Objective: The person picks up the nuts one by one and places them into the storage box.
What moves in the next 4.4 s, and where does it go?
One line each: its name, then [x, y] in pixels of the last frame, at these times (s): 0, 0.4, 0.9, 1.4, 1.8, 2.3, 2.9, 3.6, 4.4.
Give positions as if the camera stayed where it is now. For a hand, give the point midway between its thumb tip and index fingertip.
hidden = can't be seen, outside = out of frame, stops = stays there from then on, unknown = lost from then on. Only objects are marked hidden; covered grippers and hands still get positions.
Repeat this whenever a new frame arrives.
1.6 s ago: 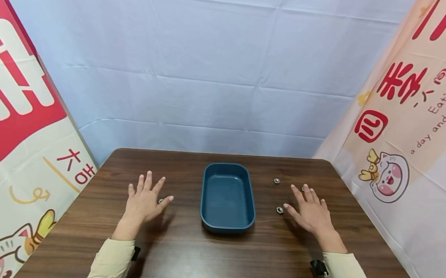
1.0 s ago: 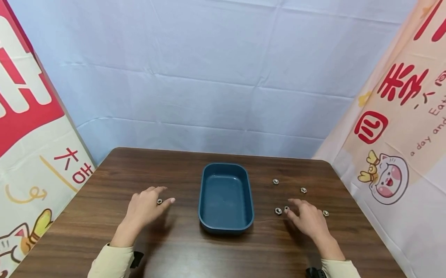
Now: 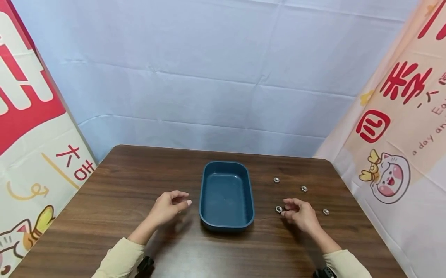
silver hex nut: [279, 209] [279, 209] [279, 209] [277, 209] [277, 203] [276, 201] [267, 195] [255, 186] [239, 175]
left hand: [195, 199] [199, 200] [207, 203] stops
right hand: [288, 207] [287, 207] [282, 208] [280, 211] [281, 205] [279, 202] [271, 195] [259, 186] [244, 176]

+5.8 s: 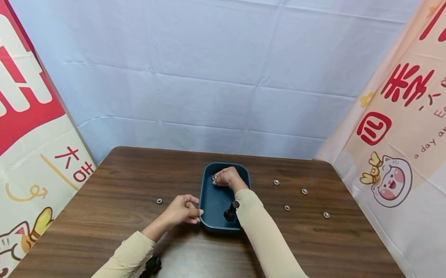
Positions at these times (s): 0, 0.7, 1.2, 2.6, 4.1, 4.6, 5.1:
right hand: [220, 178] [220, 179] [219, 179] [229, 188] [260, 189] [268, 194] [275, 201]

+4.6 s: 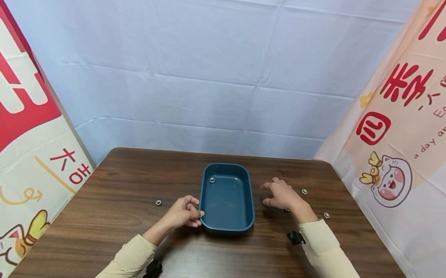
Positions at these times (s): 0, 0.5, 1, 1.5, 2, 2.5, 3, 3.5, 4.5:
small silver hex nut: [287, 209] [287, 209] [287, 209] [287, 209] [287, 209] [287, 209] [286, 209] [287, 203] [283, 196]
right hand: [268, 195] [275, 202] [280, 204] [287, 201] [295, 207] [293, 209] [290, 210] [290, 203] [285, 195]

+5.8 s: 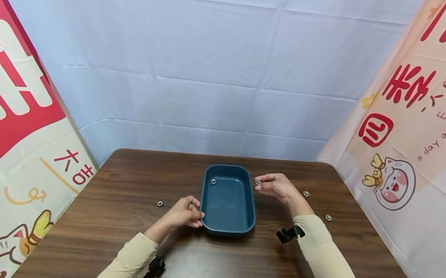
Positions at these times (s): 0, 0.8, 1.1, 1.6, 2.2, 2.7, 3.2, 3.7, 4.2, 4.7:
small silver hex nut: [257, 182] [240, 174] [235, 173] [226, 175] [221, 180] stops
right hand: [262, 183] [246, 175] [240, 174] [231, 176] [227, 180] [226, 182] [228, 182] [223, 184] [225, 186] [234, 186]

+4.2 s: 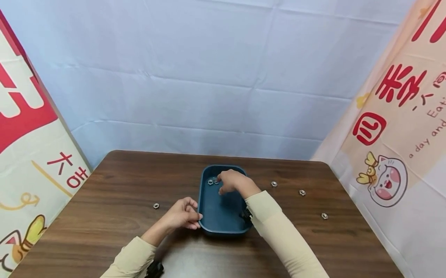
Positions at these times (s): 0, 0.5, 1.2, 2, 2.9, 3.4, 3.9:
right hand: [222, 187] [231, 186] [249, 186] [270, 188] [278, 180] [282, 183] [280, 184]

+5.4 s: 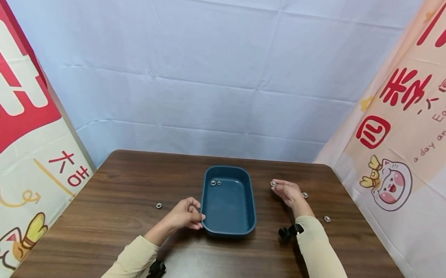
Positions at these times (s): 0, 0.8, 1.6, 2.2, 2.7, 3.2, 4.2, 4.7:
silver hex nut: [272, 184] [263, 181] [247, 178] [237, 176] [230, 176] [227, 180] stops
right hand: [278, 183] [268, 182] [251, 179] [243, 178] [234, 178] [231, 182] [231, 182] [230, 185]

